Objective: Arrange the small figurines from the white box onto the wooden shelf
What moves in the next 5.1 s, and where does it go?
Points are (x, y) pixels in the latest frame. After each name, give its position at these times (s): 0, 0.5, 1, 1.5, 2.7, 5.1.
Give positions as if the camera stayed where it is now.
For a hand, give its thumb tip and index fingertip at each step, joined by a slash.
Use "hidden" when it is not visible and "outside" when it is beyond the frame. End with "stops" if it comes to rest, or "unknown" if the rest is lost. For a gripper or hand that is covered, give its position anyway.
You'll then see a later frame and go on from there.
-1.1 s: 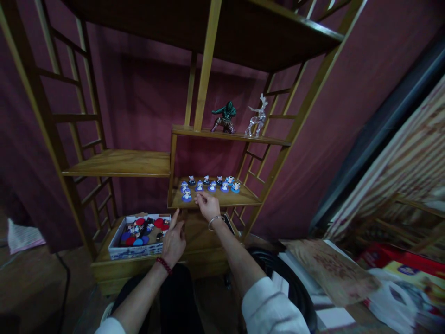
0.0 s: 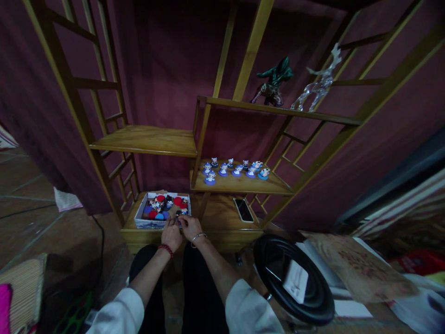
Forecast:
left hand: (177, 231)/(182, 222) (171, 232)/(174, 219) (173, 220)/(173, 221) (172, 212)/(171, 212) unknown
right hand: (182, 221)/(177, 219) (178, 222)/(173, 220) (178, 220)/(175, 221) (178, 214)/(173, 213) (176, 202)/(171, 201) (174, 210)/(172, 207)

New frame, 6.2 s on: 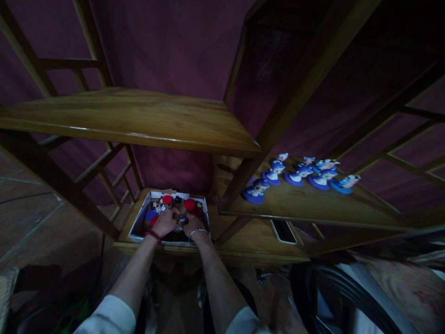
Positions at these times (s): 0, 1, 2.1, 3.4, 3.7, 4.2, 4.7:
left hand: (175, 217)/(180, 215) (174, 222)/(177, 220) (173, 220)/(176, 221) (178, 211)/(183, 208) (178, 210)/(182, 205) (179, 210)/(181, 206) (173, 220)/(175, 215)
right hand: (182, 224)/(181, 217) (185, 220)/(184, 216) (186, 218)/(186, 214) (187, 210)/(187, 206) (187, 208)/(188, 205) (189, 207)/(189, 204) (185, 217)/(184, 213)

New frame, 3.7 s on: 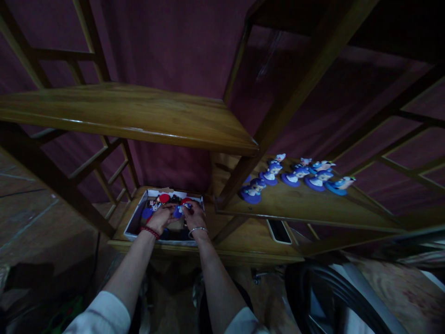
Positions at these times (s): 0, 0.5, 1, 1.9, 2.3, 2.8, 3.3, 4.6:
small white and purple figurine on a round purple base: (180, 212) (180, 210) (176, 217) (184, 273) outside outside hidden hidden
left hand: (175, 209)/(179, 204) (176, 209)/(178, 204) (169, 218)/(171, 213) (172, 283)/(175, 274) outside outside outside unknown
right hand: (184, 207)/(186, 203) (186, 206)/(186, 203) (181, 216)/(181, 212) (195, 266)/(194, 244) outside/(212, 288) outside unknown

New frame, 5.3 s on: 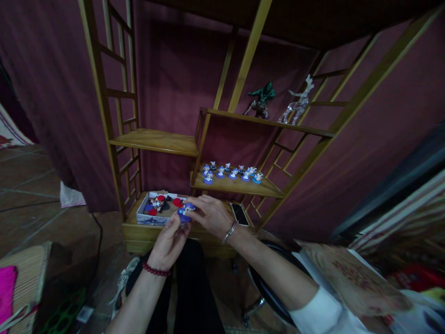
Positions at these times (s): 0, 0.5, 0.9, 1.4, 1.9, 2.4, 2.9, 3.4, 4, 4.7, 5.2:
small white and purple figurine on a round purple base: (185, 212) (187, 210) (188, 210) (188, 214) (189, 215) (197, 205) (215, 196) (231, 189) (232, 180) (226, 179) (226, 179)
left hand: (179, 215)/(181, 211) (184, 216)/(183, 208) (185, 216)/(184, 210) (183, 218)/(184, 217) (184, 218)/(184, 215) (192, 210)/(192, 204) (210, 201)/(209, 197) (229, 193)/(228, 190) (231, 191)/(227, 183) (231, 192)/(223, 183) (230, 192)/(221, 182)
right hand: (186, 213)/(184, 205) (188, 210)/(189, 204) (188, 210)/(188, 204) (188, 215)/(185, 207) (190, 216)/(183, 209) (198, 213)/(197, 190) (214, 204)/(215, 189) (229, 196)/(229, 184) (229, 186)/(231, 176) (225, 184)/(228, 171) (224, 185)/(226, 172)

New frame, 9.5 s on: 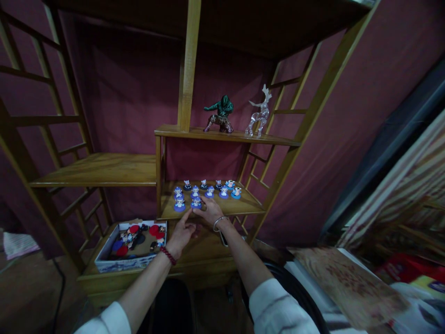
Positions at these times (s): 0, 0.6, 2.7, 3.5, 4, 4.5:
left hand: (197, 226)/(191, 210) (192, 233)/(190, 215) (122, 253)/(120, 252) unknown

